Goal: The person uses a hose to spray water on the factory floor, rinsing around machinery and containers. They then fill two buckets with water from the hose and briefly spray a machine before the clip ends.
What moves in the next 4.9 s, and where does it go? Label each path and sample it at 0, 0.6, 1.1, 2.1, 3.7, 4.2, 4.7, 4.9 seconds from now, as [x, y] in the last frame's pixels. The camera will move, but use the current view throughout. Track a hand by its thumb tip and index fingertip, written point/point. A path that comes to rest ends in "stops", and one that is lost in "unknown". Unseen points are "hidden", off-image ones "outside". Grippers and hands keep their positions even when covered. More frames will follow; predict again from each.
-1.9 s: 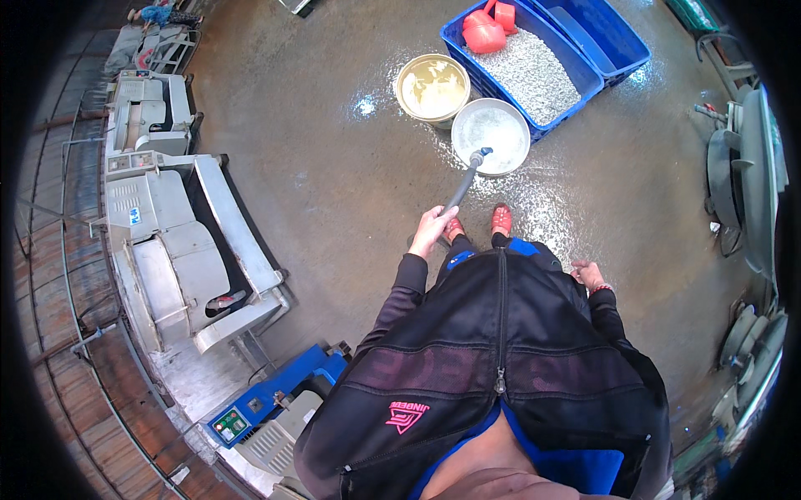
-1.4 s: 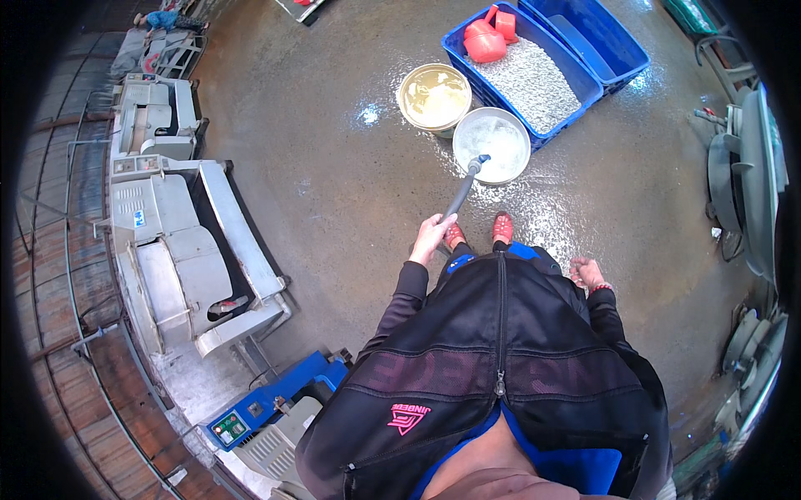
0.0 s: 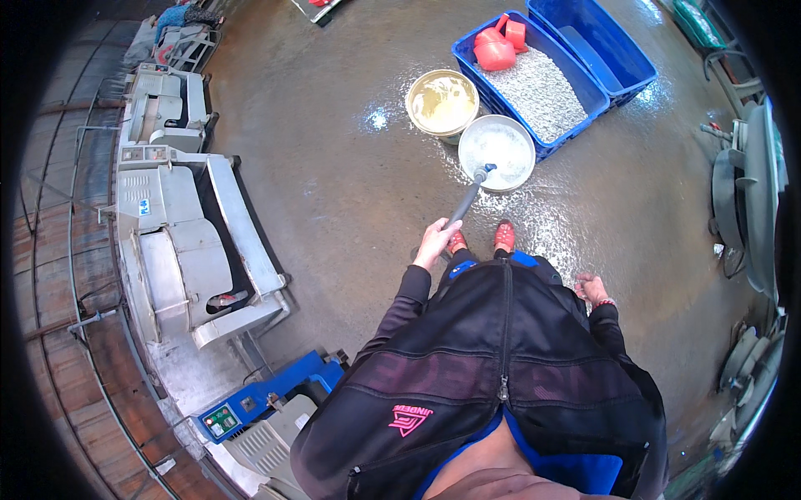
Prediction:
gray water hose with blue valve: [469, 197] [467, 199] [466, 199] [471, 200] [427, 212] [452, 195] [468, 197] [473, 199]
left hand: [460, 224]/[456, 229] [459, 224]/[455, 230] [458, 227]/[455, 230] [463, 230]/[458, 236] [420, 229]/[425, 238] [445, 221]/[444, 226] [463, 232]/[458, 228] [468, 237]/[462, 233]
right hand: [584, 284]/[576, 277] [579, 281]/[570, 274] [576, 279]/[567, 272] [582, 287]/[575, 279] [536, 238]/[538, 240] [575, 263]/[567, 256] [589, 249]/[579, 244] [583, 218]/[573, 211]

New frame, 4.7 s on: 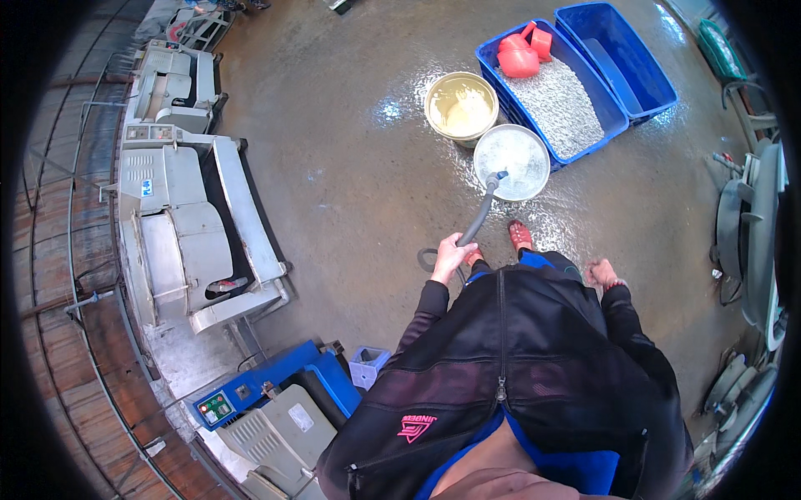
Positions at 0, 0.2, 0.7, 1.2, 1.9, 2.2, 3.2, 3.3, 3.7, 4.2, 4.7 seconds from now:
gray water hose with blue valve: [483, 211] [488, 215] [491, 220] [486, 229] [457, 221] [477, 221] [436, 227] [429, 230] [426, 230] [422, 210] [430, 199]
left hand: [475, 246]/[470, 241] [480, 252]/[474, 247] [490, 260]/[483, 255] [477, 265]/[471, 260] [433, 252]/[436, 257] [451, 256]/[452, 260] [402, 255]/[405, 254] [394, 258]/[398, 255] [398, 259]/[398, 258] [390, 245]/[390, 252] [411, 232]/[406, 226]
right hand: [594, 271]/[585, 263] [592, 241]/[583, 232] [503, 196]/[510, 179] [495, 188]/[493, 192] [493, 197]/[490, 174] [507, 179]/[511, 188] [474, 192]/[473, 177] [466, 193]/[470, 180] [463, 196]/[468, 183] [460, 184]/[464, 174] [453, 147]/[468, 143]

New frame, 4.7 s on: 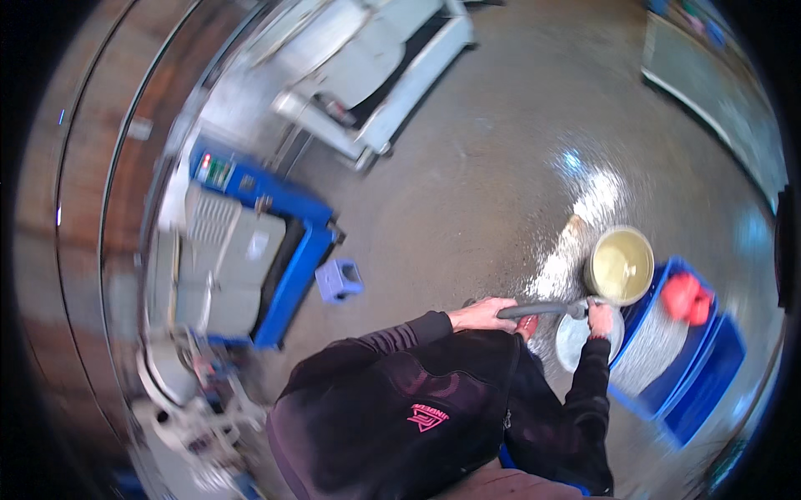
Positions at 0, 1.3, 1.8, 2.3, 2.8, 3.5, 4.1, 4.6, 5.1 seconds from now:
gray water hose with blue valve: [541, 309] [495, 140] [492, 67] [440, 50] [416, 53] [415, 51] [412, 58] [426, 58] [426, 71]
left hand: [514, 328]/[515, 314] [510, 186]/[511, 188] [508, 83]/[508, 90] [451, 65]/[450, 71] [419, 63]/[419, 68] [418, 62]/[417, 68] [416, 66]/[414, 71] [429, 71]/[429, 80] [421, 70]/[417, 81]
right hand: [590, 297]/[596, 306] [473, 110]/[476, 117] [470, 47]/[471, 54] [428, 33]/[429, 34] [412, 38]/[414, 41] [413, 36]/[415, 38] [407, 47]/[409, 51] [421, 43]/[423, 46] [433, 63]/[441, 64]

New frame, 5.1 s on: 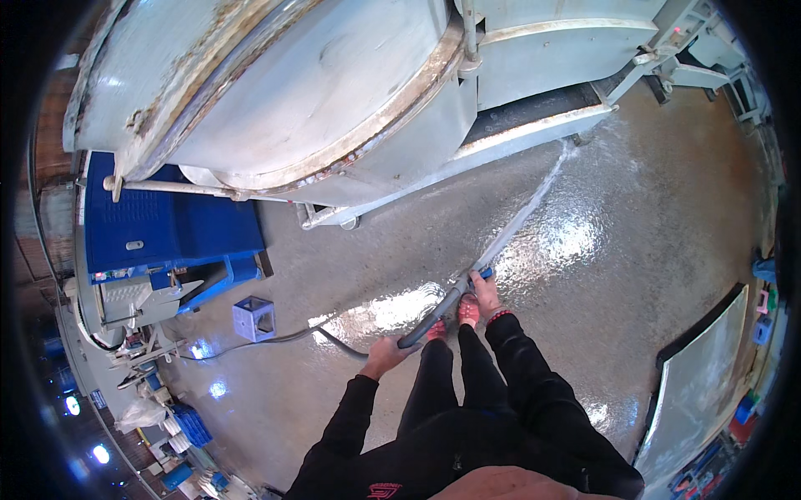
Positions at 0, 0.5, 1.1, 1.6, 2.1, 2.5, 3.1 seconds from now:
gray water hose with blue valve: [441, 309] [434, 281] [460, 255] [469, 244] [469, 235] stops
left hand: [420, 348]/[404, 343] [417, 304]/[402, 310] [449, 274]/[437, 279] [485, 123]/[488, 118] [483, 128]/[482, 123] [492, 121]/[487, 116] [468, 94]/[472, 97]
right hand: [474, 267]/[487, 263] [468, 255]/[471, 248] [456, 248]/[447, 256] [458, 244]/[452, 247] [459, 233]/[453, 235] stops

